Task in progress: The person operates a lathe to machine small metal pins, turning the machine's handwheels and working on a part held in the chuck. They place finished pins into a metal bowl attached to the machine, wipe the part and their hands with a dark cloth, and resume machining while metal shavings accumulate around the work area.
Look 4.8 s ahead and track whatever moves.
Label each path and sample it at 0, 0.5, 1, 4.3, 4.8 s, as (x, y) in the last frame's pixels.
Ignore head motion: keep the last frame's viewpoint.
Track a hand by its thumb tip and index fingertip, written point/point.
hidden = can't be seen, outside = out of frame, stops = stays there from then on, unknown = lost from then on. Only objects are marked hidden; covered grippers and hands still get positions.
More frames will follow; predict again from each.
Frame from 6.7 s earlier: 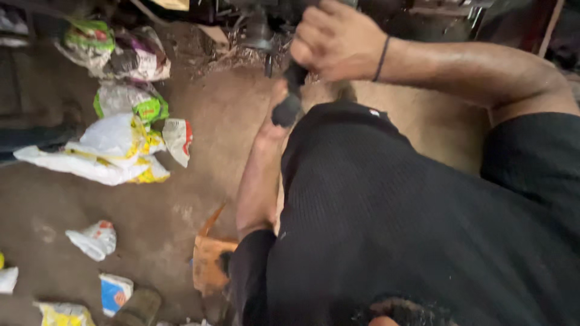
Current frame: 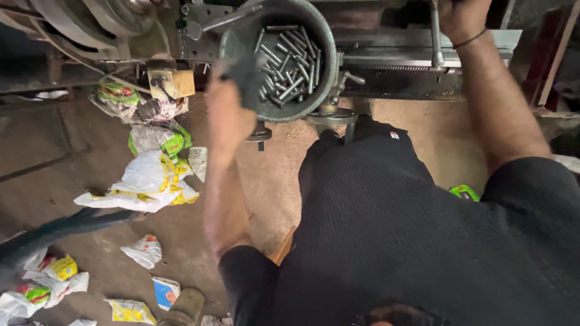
dark cloth: (243, 78) outside outside (235, 145) (300, 64)
spoked capstan handwheel: hidden outside outside outside (437, 21)
left hand: (249, 93)/(251, 66) outside outside (245, 130)/(244, 132) (283, 79)/(286, 69)

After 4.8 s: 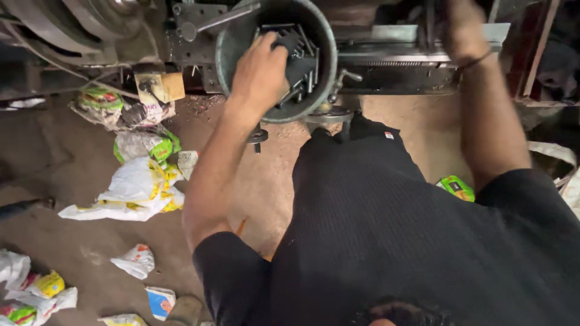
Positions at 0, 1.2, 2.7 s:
dark cloth: (295, 56) (247, 58) outside
spoked capstan handwheel: (430, 9) outside outside
left hand: (278, 72)/(281, 61) (243, 70)/(242, 47) outside
right hand: outside/(438, 1) outside/(418, 19) (483, 36)/(477, 36)

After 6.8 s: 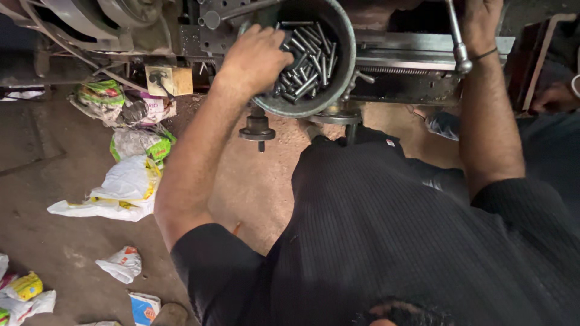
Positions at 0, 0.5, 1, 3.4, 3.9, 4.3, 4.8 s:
dark cloth: (285, 53) (237, 42) hidden hidden hidden hidden (258, 135)
small steel pin: hidden (254, 33) hidden outside stops
left hand: (274, 71)/(282, 68) (247, 54)/(240, 33) unknown

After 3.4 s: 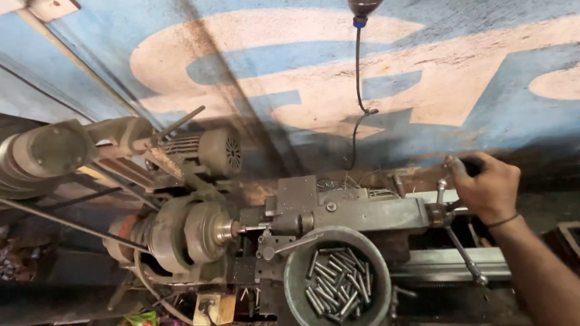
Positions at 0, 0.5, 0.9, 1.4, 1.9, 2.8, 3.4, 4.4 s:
dark cloth: hidden hidden hidden outside outside (324, 281) (239, 235) (250, 235)
right hand: (449, 158)/(458, 159) (450, 159)/(458, 161) (447, 160)/(459, 158) (441, 244)/(457, 251) (465, 148)/(489, 132) (443, 200)/(437, 193) (443, 202)/(437, 197) (551, 220)/(523, 255)

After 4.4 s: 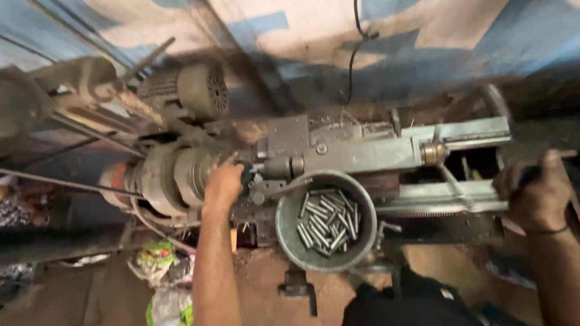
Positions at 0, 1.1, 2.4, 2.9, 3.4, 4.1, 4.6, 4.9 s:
dark cloth: (245, 175) (292, 304) (281, 299) (290, 303) (327, 242) (257, 215) (228, 177) (238, 176)
left hand: (235, 182)/(239, 175) (297, 308)/(294, 297) (301, 299)/(282, 294) (307, 290)/(294, 290) (318, 256)/(313, 248) (271, 206)/(267, 194) (220, 187)/(220, 174) (229, 182)/(235, 173)
right hand: (549, 152)/(513, 186) (470, 106)/(471, 103) (469, 113)/(469, 107) (437, 185)/(450, 188) (467, 103)/(494, 79) (432, 157)/(426, 142) (430, 166)/(429, 149) (430, 165)/(431, 152)

